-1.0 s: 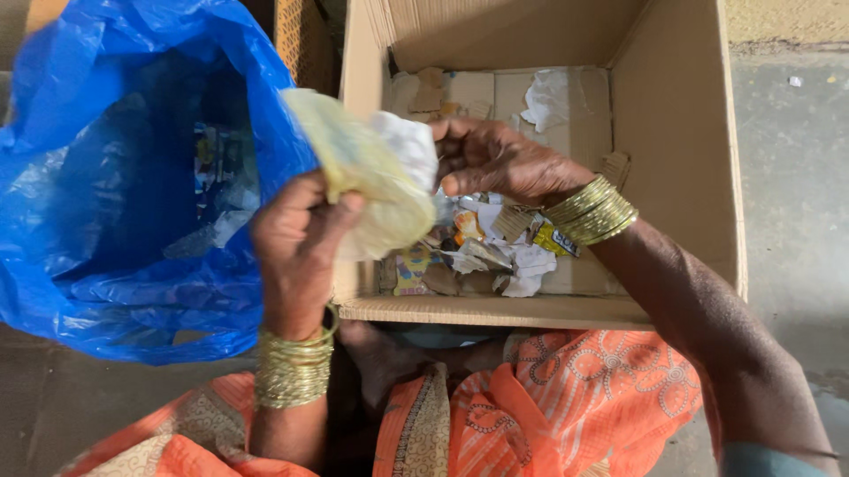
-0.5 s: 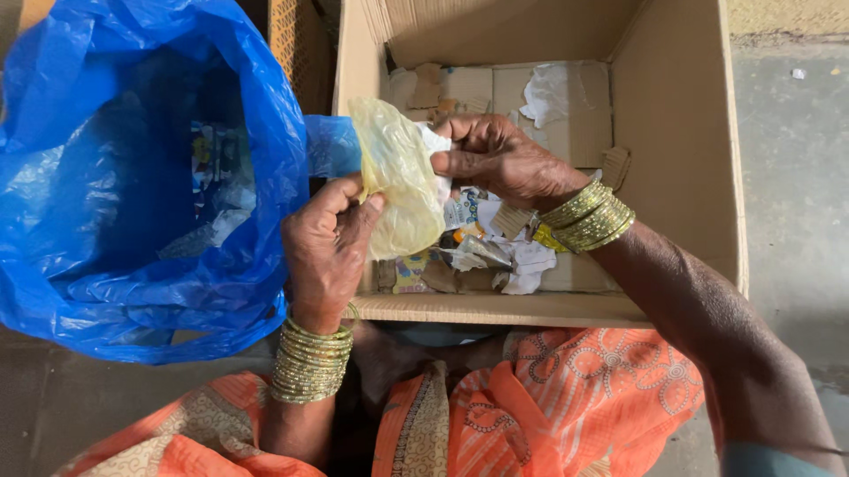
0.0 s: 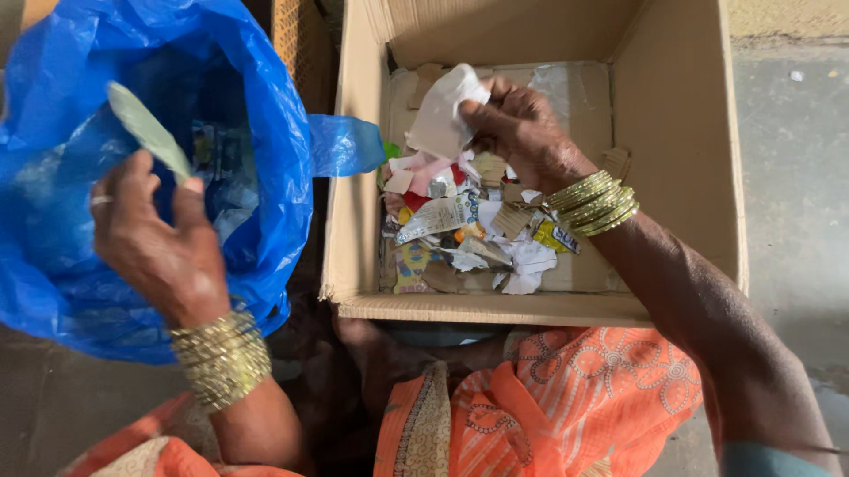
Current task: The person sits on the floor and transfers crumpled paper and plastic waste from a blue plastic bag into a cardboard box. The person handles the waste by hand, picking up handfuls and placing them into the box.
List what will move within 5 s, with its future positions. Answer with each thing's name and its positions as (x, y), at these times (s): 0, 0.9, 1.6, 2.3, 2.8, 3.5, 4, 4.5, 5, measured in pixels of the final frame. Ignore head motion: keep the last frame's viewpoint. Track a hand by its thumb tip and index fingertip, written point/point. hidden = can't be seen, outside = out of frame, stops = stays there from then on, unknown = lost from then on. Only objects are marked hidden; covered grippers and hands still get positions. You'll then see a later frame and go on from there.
yellow plastic bag: (149, 130) (218, 215) stops
white plastic scrap: (446, 113) (42, 174) (212, 162) stops
pink plastic scrap: (424, 170) (424, 170) (446, 176) (427, 181) (391, 215) hidden hidden hidden hidden
red and silver wrapper: (417, 200) (417, 200) (417, 200) (417, 200) (418, 200) (420, 201) (394, 212) (214, 166) (228, 194)
left hand: (181, 179)/(153, 153) (197, 183)/(101, 145) (407, 212)/(399, 176) (421, 222)/(411, 182) (368, 191)/(365, 184) (279, 171)/(250, 156) (397, 212)/(369, 163) (213, 179)/(172, 145) (334, 199)/(299, 164)
right hand: (471, 104)/(471, 104) (470, 253)/(442, 230) (448, 239)/(439, 224) (449, 209)/(442, 194) (436, 209)/(417, 203) (440, 238)/(430, 191) (427, 190)/(419, 182) (442, 226)/(438, 211) (468, 269)/(439, 240)

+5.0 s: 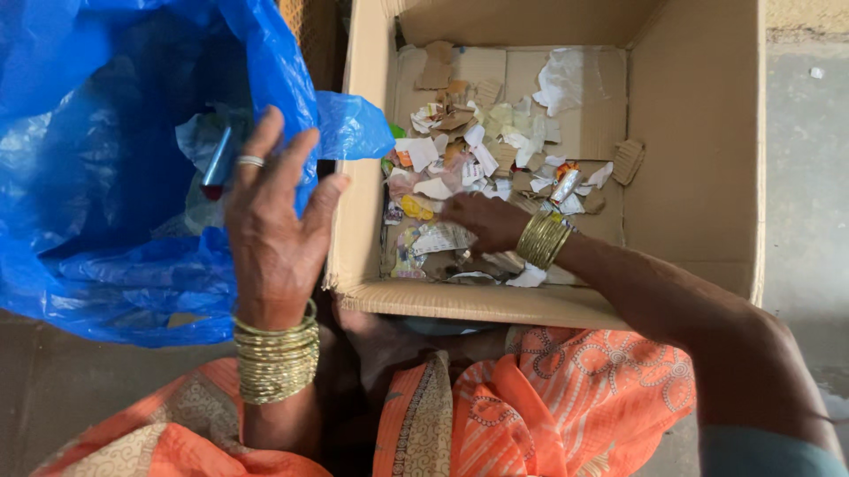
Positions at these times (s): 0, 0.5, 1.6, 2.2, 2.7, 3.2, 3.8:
white printed wrapper: (440, 237) (415, 194) (256, 161) (256, 161) (256, 161) hidden hidden
silvery plastic wrapper: (498, 242) (498, 242) (444, 195) (143, 162) (216, 165) stops
brown cardboard scrap: (501, 156) hidden hidden (501, 154) (452, 186) (299, 109) hidden
left hand: (344, 178)/(306, 138) (408, 202)/(393, 157) (441, 207)/(403, 133) (203, 172)/(104, 119) (461, 218)/(454, 175) (297, 151)/(296, 133) (370, 169)/(344, 132)
right hand: (474, 254)/(446, 223) (448, 212)/(441, 203) (449, 161)/(444, 149) (524, 198)/(523, 180) (466, 178)/(453, 166) (464, 154)/(459, 125) (485, 162)/(482, 161)

